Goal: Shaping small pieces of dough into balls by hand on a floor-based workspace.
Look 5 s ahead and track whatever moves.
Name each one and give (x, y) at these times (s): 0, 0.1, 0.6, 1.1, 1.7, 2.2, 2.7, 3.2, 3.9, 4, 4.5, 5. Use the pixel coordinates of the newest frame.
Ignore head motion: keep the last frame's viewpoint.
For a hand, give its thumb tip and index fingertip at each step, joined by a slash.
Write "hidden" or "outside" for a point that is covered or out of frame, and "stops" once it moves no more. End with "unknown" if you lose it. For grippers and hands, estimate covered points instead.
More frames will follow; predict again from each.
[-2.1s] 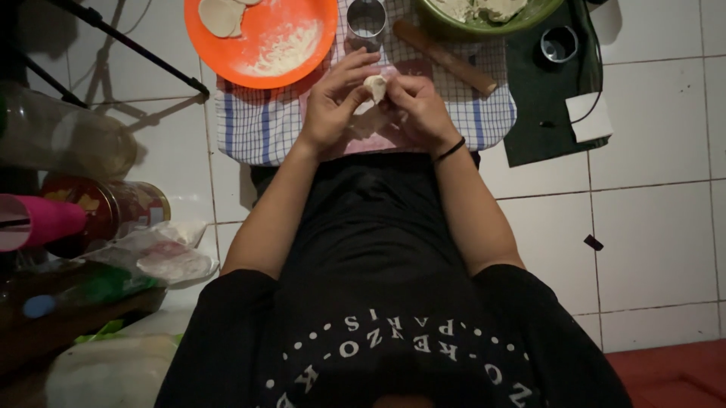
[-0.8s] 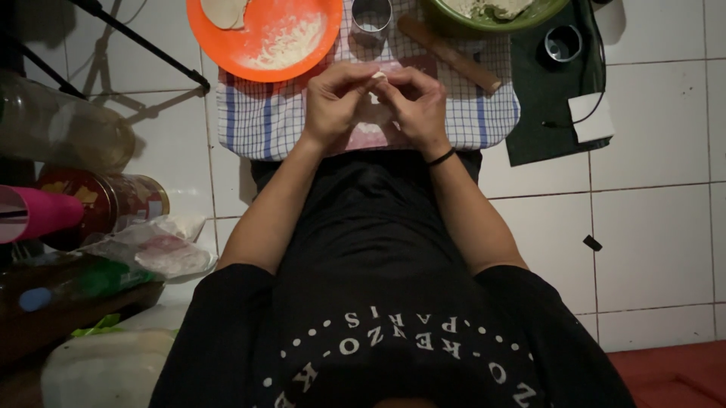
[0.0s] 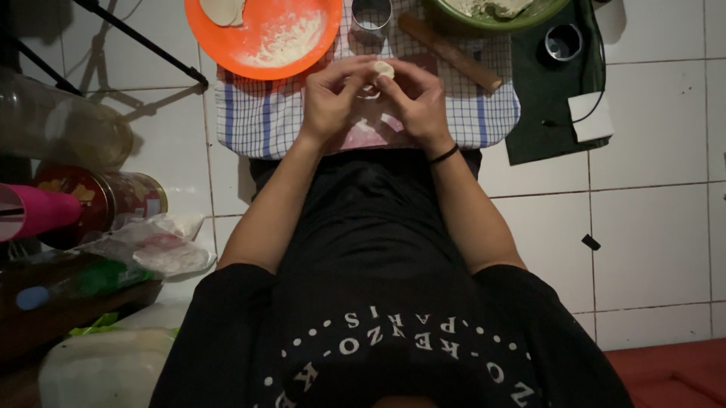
small piece of white dough: (382, 70) (385, 71) (380, 75) (377, 71) (382, 76) (387, 73) (383, 81) (390, 90) (378, 77) (375, 74) (376, 73) (386, 87)
left hand: (370, 75)/(376, 64) (374, 78)/(378, 69) (372, 77)/(376, 64) (374, 73)/(372, 53) (371, 83)/(375, 72) (382, 95)/(382, 67) (381, 96)/(383, 73) (379, 112)/(375, 91) (380, 91)/(376, 60) (376, 88)/(376, 58) (373, 84)/(374, 56) (383, 95)/(381, 78)
right hand: (380, 84)/(379, 62) (380, 83)/(379, 62) (382, 81)/(377, 65) (374, 88)/(375, 55) (374, 88)/(375, 66) (388, 81)/(383, 61) (384, 86)/(376, 100) (381, 91)/(380, 110) (406, 78)/(375, 65) (399, 77)/(381, 74) (389, 80)/(376, 65) (407, 65)/(375, 85)

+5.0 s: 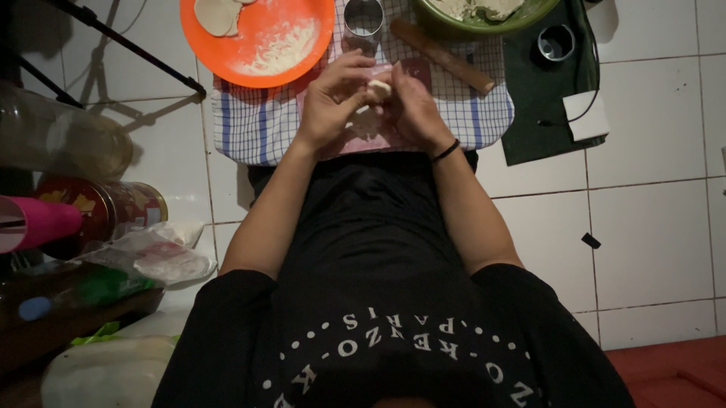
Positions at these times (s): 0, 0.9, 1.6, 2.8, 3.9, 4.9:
small piece of white dough: (380, 88) hidden hidden hidden (397, 78) (398, 69)
left hand: (377, 96)/(375, 80) (348, 71)/(354, 53) (329, 60)/(345, 47) (335, 62)/(350, 54) stops
right hand: (400, 66)/(370, 87) (418, 56)/(409, 93) (400, 68)/(387, 63) (438, 59)/(434, 99) (385, 81)/(395, 37) (428, 63)/(425, 100)

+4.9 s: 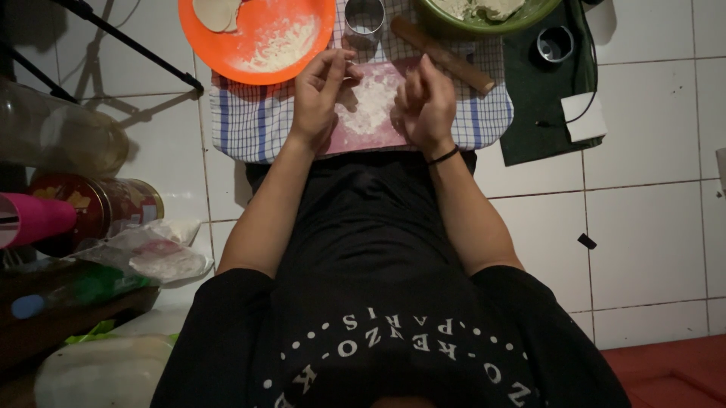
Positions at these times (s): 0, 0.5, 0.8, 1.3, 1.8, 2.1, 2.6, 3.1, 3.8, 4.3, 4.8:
small piece of white dough: (400, 67) (400, 62) (393, 74) (381, 69) (375, 86) (375, 88) (372, 70) (372, 83) (373, 81) (378, 76) (375, 82)
left hand: (340, 61)/(354, 54) (340, 60)/(353, 53) (348, 63)/(358, 58) (374, 86)/(376, 57) (375, 97)/(379, 76) (378, 95)/(384, 77) (370, 86)/(365, 49) (374, 93)/(373, 79) (373, 88)/(374, 70) (370, 84)/(374, 70) (376, 91)/(378, 78)
right hand: (430, 61)/(427, 98) (394, 71)/(400, 47) (391, 75)/(384, 66) (377, 81)/(376, 56) (376, 90)/(365, 77) (376, 88)/(367, 84) (381, 79)/(377, 61) (376, 89)/(374, 77) (377, 88)/(376, 77) (385, 80)/(380, 66) (378, 90)/(378, 79)

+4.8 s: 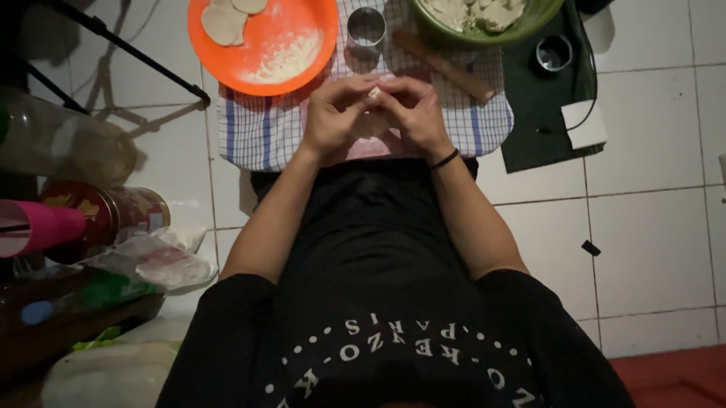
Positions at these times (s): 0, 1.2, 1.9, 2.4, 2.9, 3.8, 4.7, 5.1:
small piece of white dough: (374, 93) (371, 91) (374, 88) (369, 86) (372, 100) (367, 93) (359, 89) (362, 98)
left hand: (375, 102)/(376, 89) (371, 93)/(366, 77) (370, 95)/(373, 76) (371, 95)/(367, 61) (373, 106)/(372, 67) (377, 98)/(372, 78) (365, 95)/(365, 69) (369, 104)/(371, 74)
right hand: (377, 101)/(377, 90) (375, 94)/(375, 80) (376, 100)/(378, 85) (371, 107)/(370, 76) (375, 108)/(368, 89) (373, 101)/(374, 84) (368, 115)/(362, 78) (369, 119)/(360, 96)

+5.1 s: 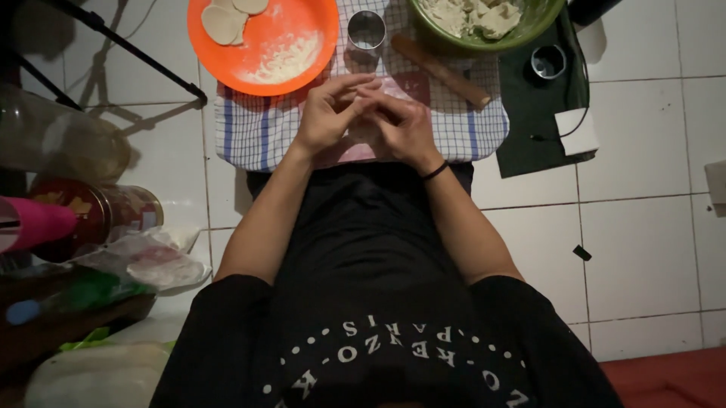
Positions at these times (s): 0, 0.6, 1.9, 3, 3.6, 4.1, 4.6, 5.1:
small piece of white dough: (363, 99) (360, 88) (370, 86) (372, 85) (373, 87) (371, 89) (369, 91) (376, 93)
left hand: (370, 105)/(372, 75) (368, 97)/(369, 77) (373, 90)/(377, 73) (374, 90)/(379, 70) (373, 92)/(379, 75) stops
right hand: (369, 120)/(361, 96) (372, 108)/(368, 83) (376, 102)/(377, 80) (381, 99)/(378, 78) (378, 99)/(376, 86) (379, 98)/(375, 78) (372, 108)/(370, 85) (371, 109)/(377, 84)

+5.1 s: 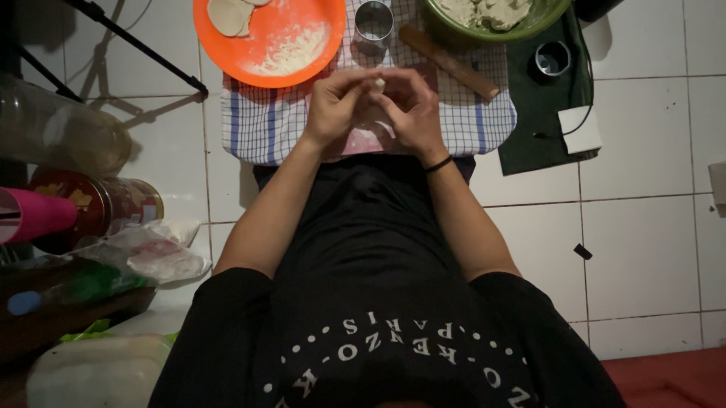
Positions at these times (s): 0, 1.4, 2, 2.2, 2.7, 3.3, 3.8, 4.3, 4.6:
left hand: (370, 86)/(378, 72) (372, 83)/(379, 62) (376, 89)/(385, 60) (373, 87)/(382, 65) (373, 86)/(378, 59) (370, 80)/(377, 56) (371, 83)/(379, 57) (373, 84)/(379, 63) (369, 83)/(377, 66)

